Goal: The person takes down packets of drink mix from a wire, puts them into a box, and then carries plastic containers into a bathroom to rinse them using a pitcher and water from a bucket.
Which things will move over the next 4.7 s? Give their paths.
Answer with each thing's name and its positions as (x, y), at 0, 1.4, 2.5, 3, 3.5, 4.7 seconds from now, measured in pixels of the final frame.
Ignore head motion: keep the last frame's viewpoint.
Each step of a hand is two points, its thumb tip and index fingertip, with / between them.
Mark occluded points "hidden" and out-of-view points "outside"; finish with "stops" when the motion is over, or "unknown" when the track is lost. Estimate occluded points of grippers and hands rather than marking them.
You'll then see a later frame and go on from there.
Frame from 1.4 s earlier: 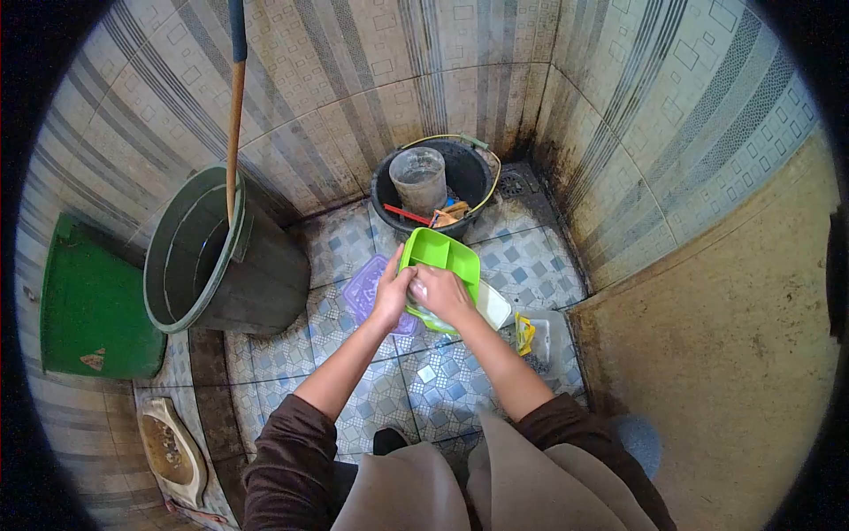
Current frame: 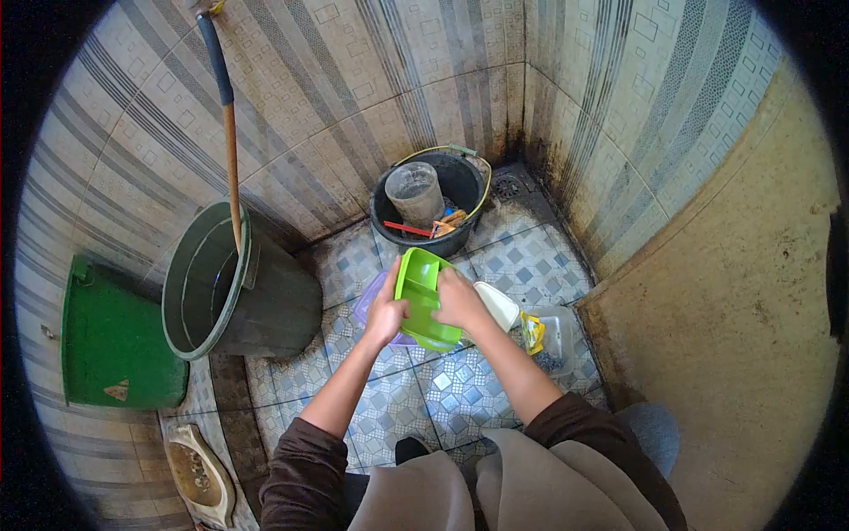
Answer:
green divided lunch box: (427, 300) (420, 287) (429, 375) (439, 370) (461, 355) (461, 355)
white square lid: (497, 305) (497, 305) (481, 311) (487, 308) (419, 282) (408, 292)
pinkish-brown scrubbing pad: hidden (418, 326) hidden hidden hidden (443, 247)
left hand: (405, 307)/(396, 260) (382, 293)/(398, 287) (426, 406)/(427, 399) (430, 395)/(441, 386) (420, 287)/(440, 288) (375, 281)/(379, 269)
right hand: (436, 307)/(440, 280) (405, 313)/(419, 315) (465, 335)/(467, 330) (473, 329)/(475, 329) (423, 305)/(427, 297) (420, 263)/(435, 243)

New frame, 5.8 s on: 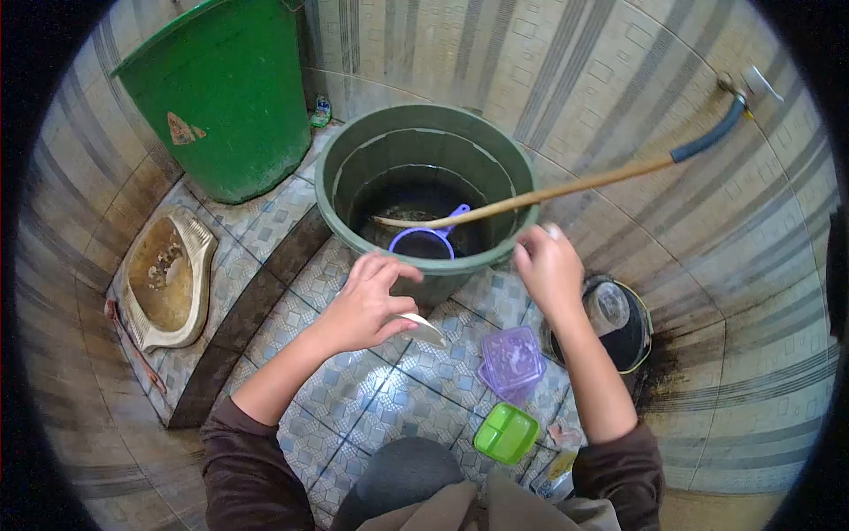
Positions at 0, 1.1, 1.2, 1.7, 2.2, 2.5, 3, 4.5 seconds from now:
white square lid: (422, 329) (414, 306) (431, 323) (603, 392) (643, 412) (645, 406) (648, 432) (649, 440)
purple water dipper with handle: (422, 247) (448, 185) (481, 176) (709, 376) (712, 424) (714, 430) (717, 432) (727, 424)
left hand: (414, 325)/(409, 313) (395, 299)/(387, 286) (403, 296)/(393, 284) (606, 359)/(599, 346) (649, 383)/(649, 384) (642, 381)/(644, 378) (630, 414)/(638, 413) (615, 445)/(622, 446)
right hand: (525, 249)/(526, 240) (473, 209)/(493, 217) (500, 201)/(519, 213) (687, 391)/(691, 390) (692, 441)/(696, 434) (696, 447)/(700, 440) (700, 447)/(702, 443) (711, 437)/(706, 434)

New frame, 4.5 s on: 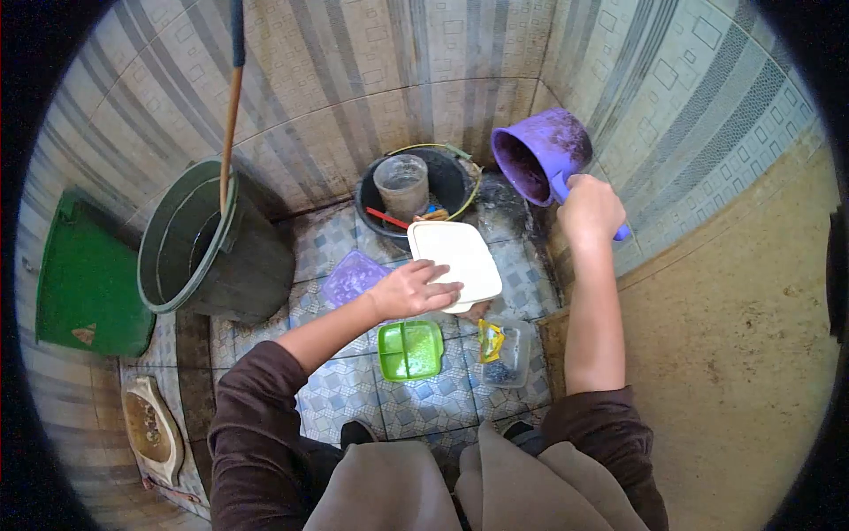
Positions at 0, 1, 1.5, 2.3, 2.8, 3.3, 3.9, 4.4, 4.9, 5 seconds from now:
green divided lunch box: (410, 350) (410, 350) (404, 350) (410, 339) (402, 355) (244, 343) (251, 313) (399, 265) (474, 271) (455, 259)
white square lid: (455, 264) (263, 447) (261, 440) stops
purple water dipper with handle: (541, 157) (207, 191) (416, 149) (455, 150) (287, 144) (180, 263) (159, 233) (336, 179) (486, 230) (492, 228)
pinkish-brown scrubbing pad: (475, 312) (475, 312) (475, 312) (522, 323) (510, 349) stops
left hand: (442, 296)/(452, 291) (264, 469)/(266, 464) (362, 347)/(366, 336) (494, 348)/(503, 336) (390, 356)/(379, 357) (270, 323)/(266, 333) (272, 304)/(265, 281) (397, 252)/(409, 250) (460, 249)/(467, 252) (457, 248)/(468, 248)
right hand: (578, 190)/(571, 193) (251, 223)/(262, 225) (470, 183)/(488, 192) (499, 184)/(513, 187) (345, 203)/(354, 184) (193, 252)/(200, 250) (186, 220)/(192, 222) (402, 207)/(415, 191) (539, 252)/(550, 234) (546, 252)/(556, 234)

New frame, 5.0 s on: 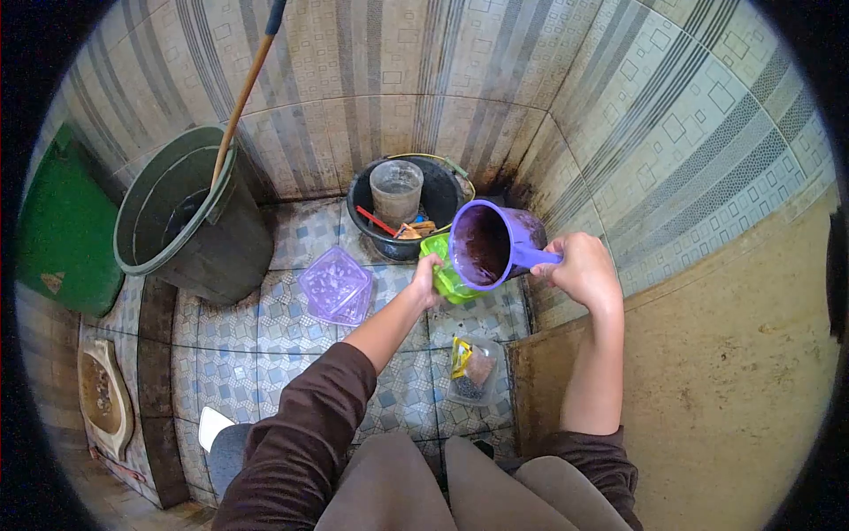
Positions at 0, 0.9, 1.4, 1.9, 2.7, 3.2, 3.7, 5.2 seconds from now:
green divided lunch box: (446, 269) (487, 269) (496, 274) (501, 270) (219, 294) (191, 290) (354, 264) (180, 442)
purple water dipper with handle: (491, 244) (536, 227) (535, 217) (522, 203) (144, 205) (141, 198) (383, 185) (290, 252)
left hand: (445, 260)/(455, 262) (477, 263)/(486, 254) (489, 288)/(505, 286) (486, 246)/(467, 234) (237, 272)/(239, 268) (211, 281)/(224, 274) (348, 237)/(370, 242) (200, 460)/(207, 452)
right hand: (539, 274)/(551, 259) (571, 264)/(582, 255) (568, 261)/(578, 246) (568, 255)/(563, 246) (173, 206)/(178, 204) (173, 184)/(182, 186) (433, 223)/(442, 203) (353, 256)/(358, 255)

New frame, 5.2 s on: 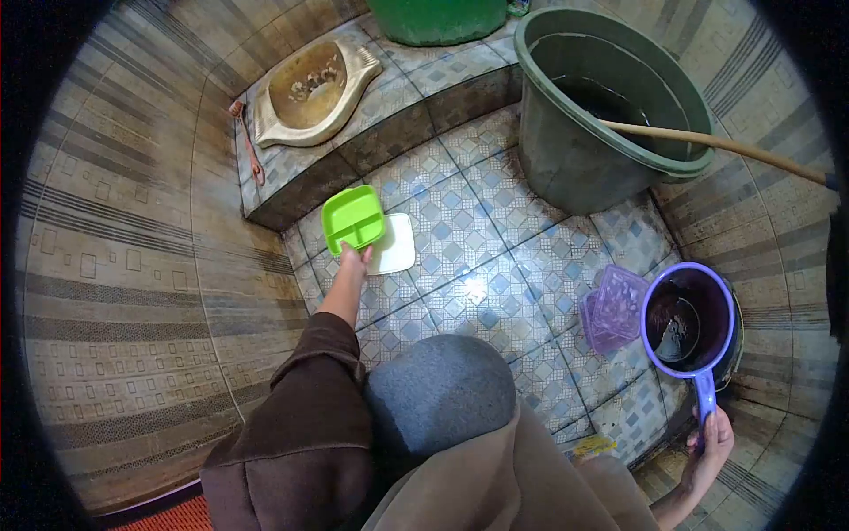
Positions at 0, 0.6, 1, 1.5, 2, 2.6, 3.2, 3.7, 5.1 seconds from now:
green divided lunch box: (353, 219) (327, 240) stops
white square lid: (391, 244) (387, 244) (397, 243) (329, 230) (343, 241) (335, 237) stops
purple water dipper with handle: (687, 319) (666, 303) (631, 308) (479, 204) (584, 244) (735, 382) (714, 424) (742, 460) (730, 99)
translucent purple container: (610, 317) (610, 317) (610, 317) (610, 317) (610, 317) (608, 327) (617, 378) (667, 433) (663, 294)
left hand: (341, 238)/(354, 238) (355, 266)/(354, 276) (377, 272)/(378, 273) (318, 264)/(313, 261) (348, 271)/(352, 258) (584, 332)/(592, 331) (604, 380)/(610, 383) (670, 425)/(671, 428) (638, 309)/(653, 312)
right hand: (713, 414)/(708, 405) (697, 396)/(691, 392) (670, 401)/(669, 393) (555, 301)/(554, 289) (636, 352)/(634, 340) (712, 476)/(711, 466) (687, 484)/(692, 480) (696, 508)/(701, 507) (732, 205)/(725, 188)

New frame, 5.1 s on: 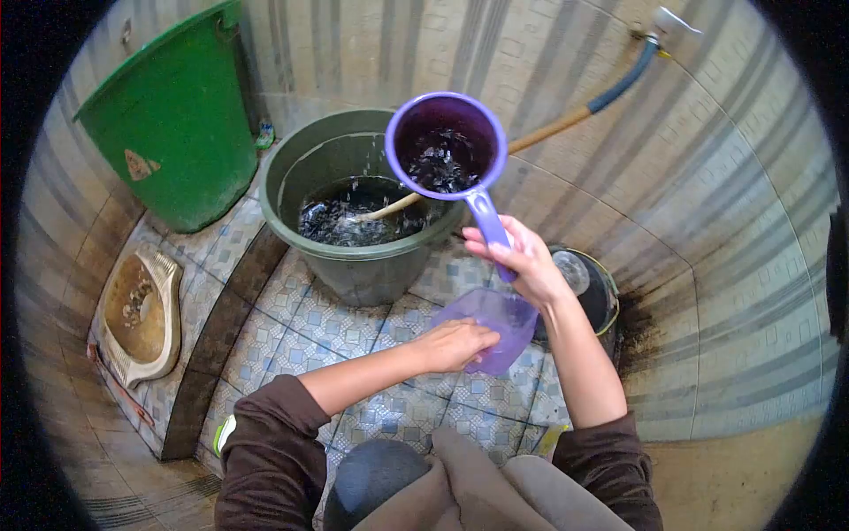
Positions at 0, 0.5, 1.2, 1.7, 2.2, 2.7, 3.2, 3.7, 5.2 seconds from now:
purple water dipper with handle: (446, 146) (580, 286) (670, 328) (716, 348) (696, 356) (706, 357) (705, 362) (429, 177) (426, 167)
translucent purple container: (491, 327) (614, 365) (642, 384) (669, 387) (652, 380) (655, 382) (674, 392) (553, 362) (487, 325)
left hand: (477, 356)/(491, 348) (549, 378)/(549, 380) (625, 366)/(620, 354) (650, 339)/(644, 344) (617, 326)/(618, 340) (620, 330)/(619, 338) (639, 385)/(635, 379) (489, 389)/(494, 382) (459, 350)/(465, 343)
right hand: (488, 241)/(479, 225) (551, 347)/(556, 341) (660, 395)/(660, 382) (698, 408)/(699, 401) (685, 415)/(687, 408) (692, 413)/(694, 406) (697, 420)/(697, 415) (482, 235)/(481, 217) (457, 234)/(457, 214)

